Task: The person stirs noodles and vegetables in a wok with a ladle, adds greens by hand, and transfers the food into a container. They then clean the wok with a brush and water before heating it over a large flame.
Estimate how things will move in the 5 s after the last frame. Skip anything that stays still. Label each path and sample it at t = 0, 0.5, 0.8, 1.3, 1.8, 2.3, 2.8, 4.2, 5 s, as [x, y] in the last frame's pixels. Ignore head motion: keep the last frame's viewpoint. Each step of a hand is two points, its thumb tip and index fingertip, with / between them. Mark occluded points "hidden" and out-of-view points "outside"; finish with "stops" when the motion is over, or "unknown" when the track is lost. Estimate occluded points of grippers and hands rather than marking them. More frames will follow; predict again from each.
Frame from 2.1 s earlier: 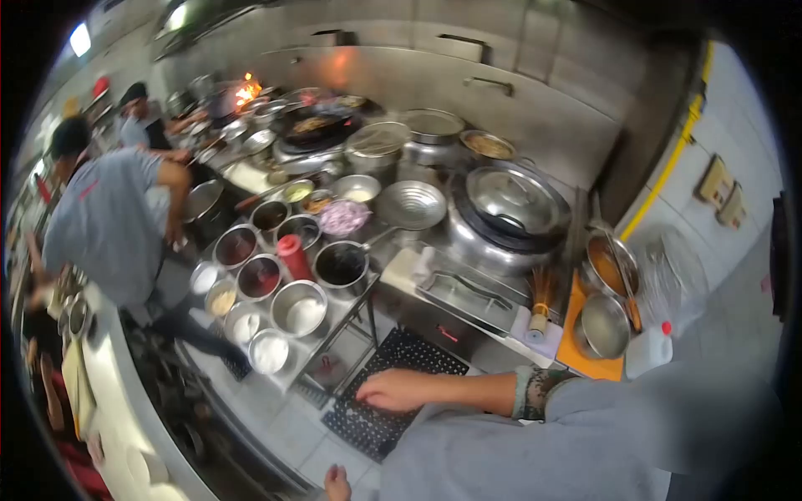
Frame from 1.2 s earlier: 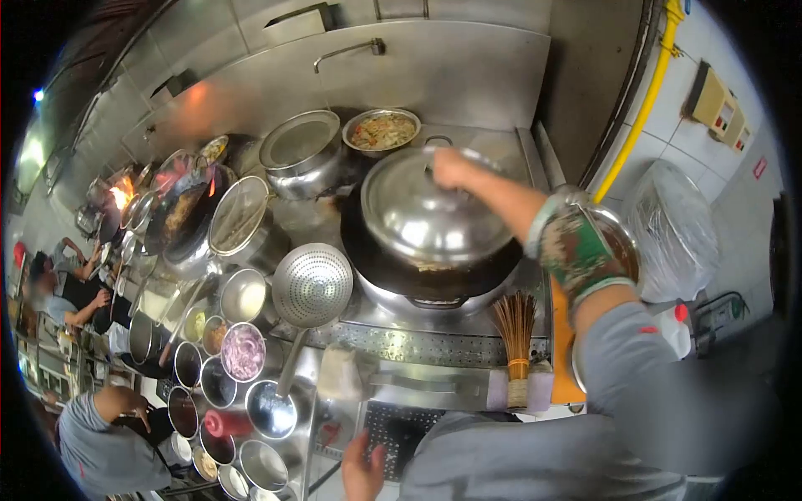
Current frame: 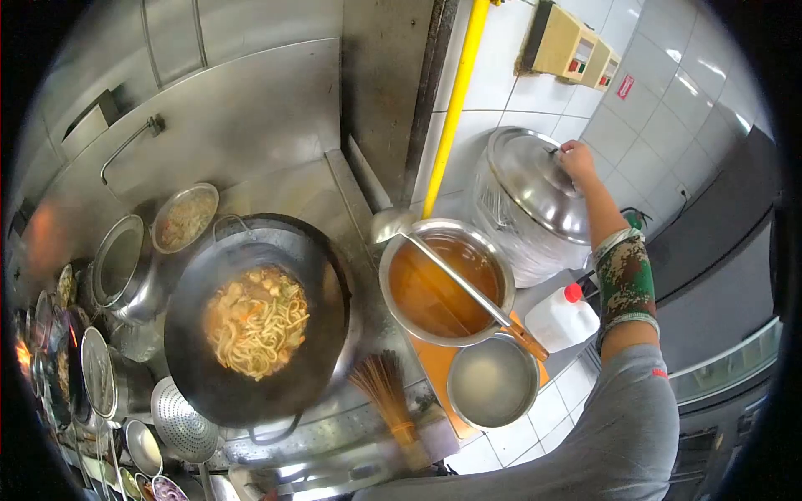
steel ladle with wooden handle: [457, 278] [457, 278] [449, 272] [342, 309] [323, 337] [328, 336] [336, 342] [331, 337] [347, 343]
large black wok: [257, 321] [257, 321] [257, 321] [257, 321] [256, 327] [262, 349] [249, 350] [234, 371] [214, 380]
left hand: outside/[276, 490] outside/[279, 498] [272, 482]/[257, 466] unknown
right hand: [559, 156]/[562, 151] [541, 160]/[546, 150] [480, 316]/[480, 289] [363, 357]/[357, 321] [383, 380]/[351, 352] [409, 366]/[368, 348] [410, 384]/[371, 364] [402, 363]/[358, 345] [426, 389]/[393, 367]

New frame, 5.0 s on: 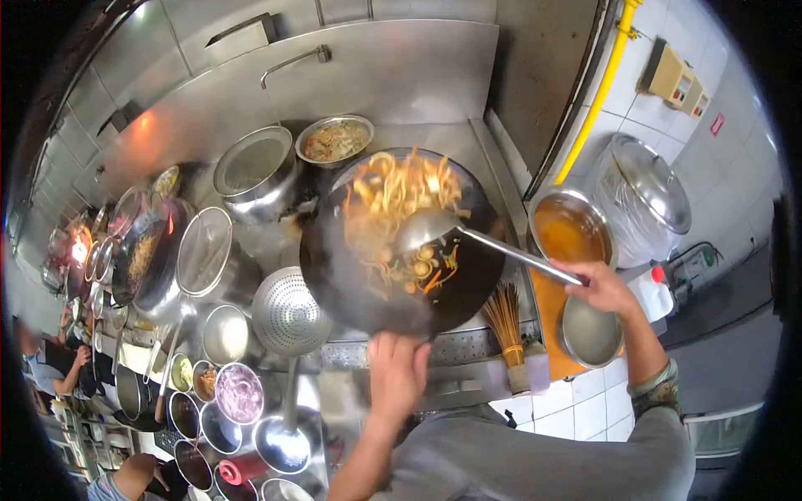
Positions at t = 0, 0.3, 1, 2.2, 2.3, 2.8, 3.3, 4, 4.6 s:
steel ladle with wooden handle: [508, 250] [492, 238] [544, 264] [584, 340] [556, 312] [482, 274] [480, 268] [562, 206] hidden
large black wok: [403, 244] [408, 233] [415, 268] [408, 233] [408, 233] [408, 233] [406, 227] stops
left hand: [426, 349]/[419, 342] [429, 328]/[419, 312] [440, 366]/[430, 366] [425, 329]/[415, 303] [420, 349]/[410, 320] [398, 387]/[388, 366] [435, 318]/[427, 314] outside unknown
right hand: [567, 292]/[551, 266] [511, 292]/[514, 264] [573, 337]/[564, 308] [615, 401]/[605, 378] [589, 369]/[575, 347] [508, 349]/[503, 311] [520, 337]/[521, 300] [591, 240]/[588, 217] unknown

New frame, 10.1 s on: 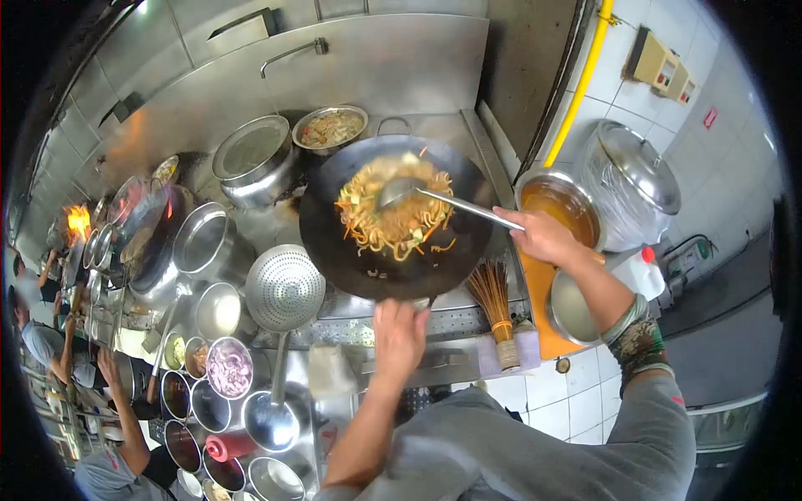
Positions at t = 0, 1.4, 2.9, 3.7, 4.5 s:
steel ladle with wooden handle: [474, 209] [488, 212] [493, 235] [483, 226] [484, 238]
large black wok: [396, 218] [390, 209] [393, 236] [395, 234] [396, 225]
left hand: [427, 317]/[418, 314] [416, 295]/[405, 274] [425, 325]/[418, 318] [421, 345]/[417, 341] [429, 297]/[418, 295]
right hand: [521, 236]/[504, 213] [500, 252]/[502, 226] [553, 263]/[530, 237] [543, 257]/[521, 232] [547, 265]/[522, 240]

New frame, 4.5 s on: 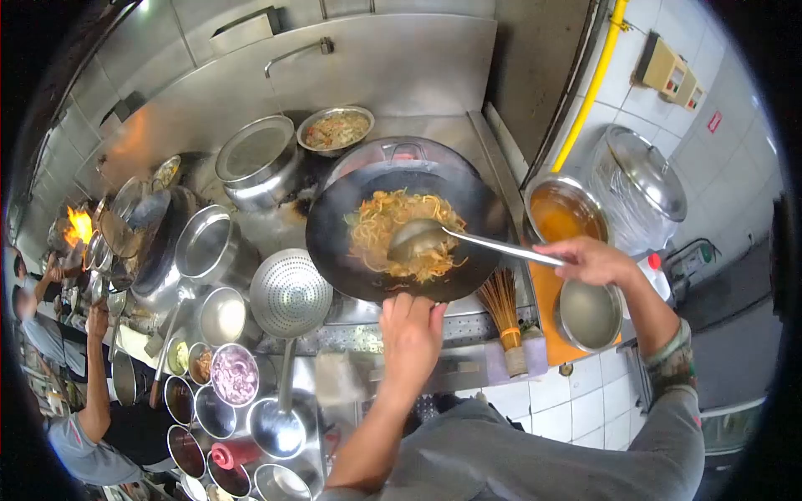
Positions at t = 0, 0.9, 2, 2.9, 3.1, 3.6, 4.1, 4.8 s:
steel ladle with wooden handle: [495, 245] [498, 247] [499, 242] [486, 224] [513, 233] [498, 225] [486, 207] [498, 234]
large black wok: [407, 233] [405, 252] [406, 223] [406, 231] [401, 232] [404, 215] [404, 215] [407, 234]
left hand: [441, 307]/[431, 305] [438, 351]/[429, 350] [434, 307]/[430, 304] [434, 346]/[429, 339] [432, 321]/[428, 314] [411, 360]/[399, 335] [391, 334]/[380, 312] [443, 320]/[433, 312]
right hand: [558, 274]/[534, 248] [560, 275]/[540, 251] [555, 266]/[532, 242] [547, 255]/[526, 232] [580, 266]/[559, 240] [501, 262]/[508, 236] [490, 229]/[490, 207] [569, 252]/[546, 227]

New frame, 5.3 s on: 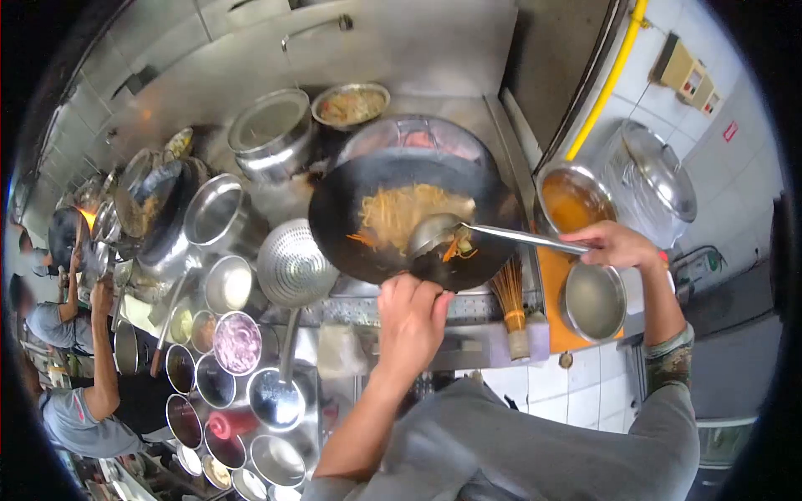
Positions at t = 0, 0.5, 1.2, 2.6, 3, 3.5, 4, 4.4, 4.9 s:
steel ladle with wooden handle: [520, 237] [516, 227] [496, 214] [543, 215] [586, 222] [536, 224] [501, 217] [498, 206] [491, 210]
large black wok: [412, 222] [405, 214] [414, 193] [419, 182] [419, 182] [419, 185] [419, 220] [415, 205] [416, 189]
left hand: [445, 301]/[439, 295] [440, 297]/[432, 294] [438, 295]/[433, 291] [407, 286]/[399, 264] [384, 303]/[373, 282] [433, 275]/[423, 259] [439, 330]/[429, 327] [435, 321]/[426, 316] [438, 288]/[428, 284]
right hand: [581, 259]/[559, 235] [574, 249]/[553, 225] [552, 247]/[533, 222] [562, 271]/[563, 234] [586, 277]/[594, 245] [561, 281]/[560, 244] [565, 261]/[542, 233] [559, 242]/[536, 217] [553, 240]/[531, 217]

